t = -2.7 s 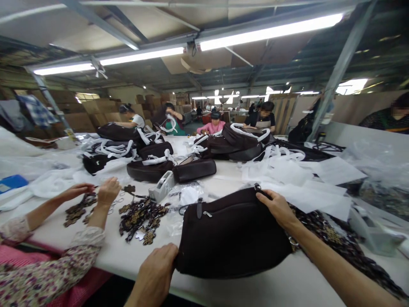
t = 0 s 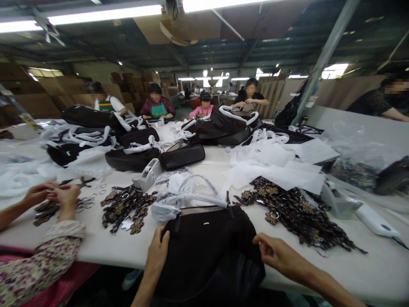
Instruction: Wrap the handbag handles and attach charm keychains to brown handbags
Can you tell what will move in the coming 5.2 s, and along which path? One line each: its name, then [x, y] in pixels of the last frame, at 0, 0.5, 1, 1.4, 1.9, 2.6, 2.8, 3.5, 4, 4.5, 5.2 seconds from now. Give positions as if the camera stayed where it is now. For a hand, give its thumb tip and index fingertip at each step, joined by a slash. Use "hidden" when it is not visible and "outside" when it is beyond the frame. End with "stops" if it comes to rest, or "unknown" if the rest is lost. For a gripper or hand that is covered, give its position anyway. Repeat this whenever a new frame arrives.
dark brown handbag with wrapped handles: [210, 254] [213, 261] [227, 272] [229, 268] [227, 268] [227, 268] [227, 268] [237, 274] [240, 276] [240, 281] [235, 277]
coiled strap in white wrapping: [164, 211] [164, 211] [164, 211] [181, 214] [181, 216] [195, 200] [201, 199] [206, 218] [215, 200] [222, 213] hidden
left hand: [169, 229]/[168, 228] [169, 250]/[169, 245] [161, 243]/[165, 239] [177, 226]/[172, 215] [181, 219]/[181, 211] [189, 212]/[185, 194] [198, 226]/[203, 215] [216, 278]/[220, 282] [218, 281]/[220, 276] [224, 294]/[217, 295] [212, 263]/[211, 262]
right hand: [264, 253]/[253, 243] [256, 271]/[252, 280] [270, 305]/[261, 300] [215, 208]/[211, 204] [206, 213]/[199, 209] [206, 197]/[203, 198] [210, 196]/[209, 198] [222, 221]/[210, 210] [228, 205]/[219, 192] [230, 224]/[217, 209] [219, 222]/[214, 229]

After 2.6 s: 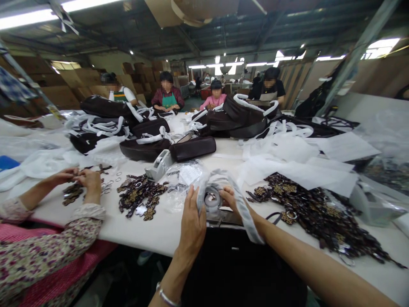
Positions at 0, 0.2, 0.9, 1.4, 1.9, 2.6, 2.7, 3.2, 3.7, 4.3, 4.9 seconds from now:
dark brown handbag with wrapped handles: [240, 266] [239, 265] [250, 274] [252, 275] [251, 278] [247, 276] [233, 266] [229, 251] [229, 251] [235, 238] [230, 241]
coiled strap in white wrapping: [212, 198] [216, 196] [227, 221] [241, 203] [252, 220] hidden hidden hidden hidden hidden hidden
left hand: [200, 206]/[197, 188] [210, 221]/[215, 210] [230, 278]/[235, 284] [231, 280]/[234, 275] [235, 291]/[228, 291] [225, 261]/[223, 260] [219, 234]/[217, 235] [201, 194]/[199, 196] [213, 213]/[211, 214] [228, 205]/[232, 196] [230, 196]/[231, 187]
right hand: [218, 192]/[214, 192] [222, 191]/[220, 193] [236, 219]/[223, 207] [245, 204]/[233, 188] [246, 224]/[232, 207] [234, 221]/[228, 226] [246, 190]/[237, 199] [255, 210]/[253, 196] [257, 241]/[250, 240] [281, 209]/[278, 216] [288, 201]/[281, 197]

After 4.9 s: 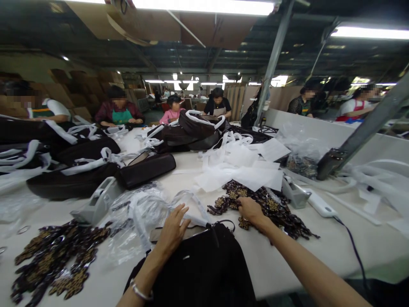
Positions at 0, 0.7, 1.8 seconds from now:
flower charm keychain: [245, 220] [224, 248] [209, 284]
left hand: [188, 220]/[189, 209] [217, 253]/[216, 227] [204, 266]/[212, 263]
right hand: [242, 207]/[237, 205] [223, 206]/[222, 203] [215, 231]/[222, 227]

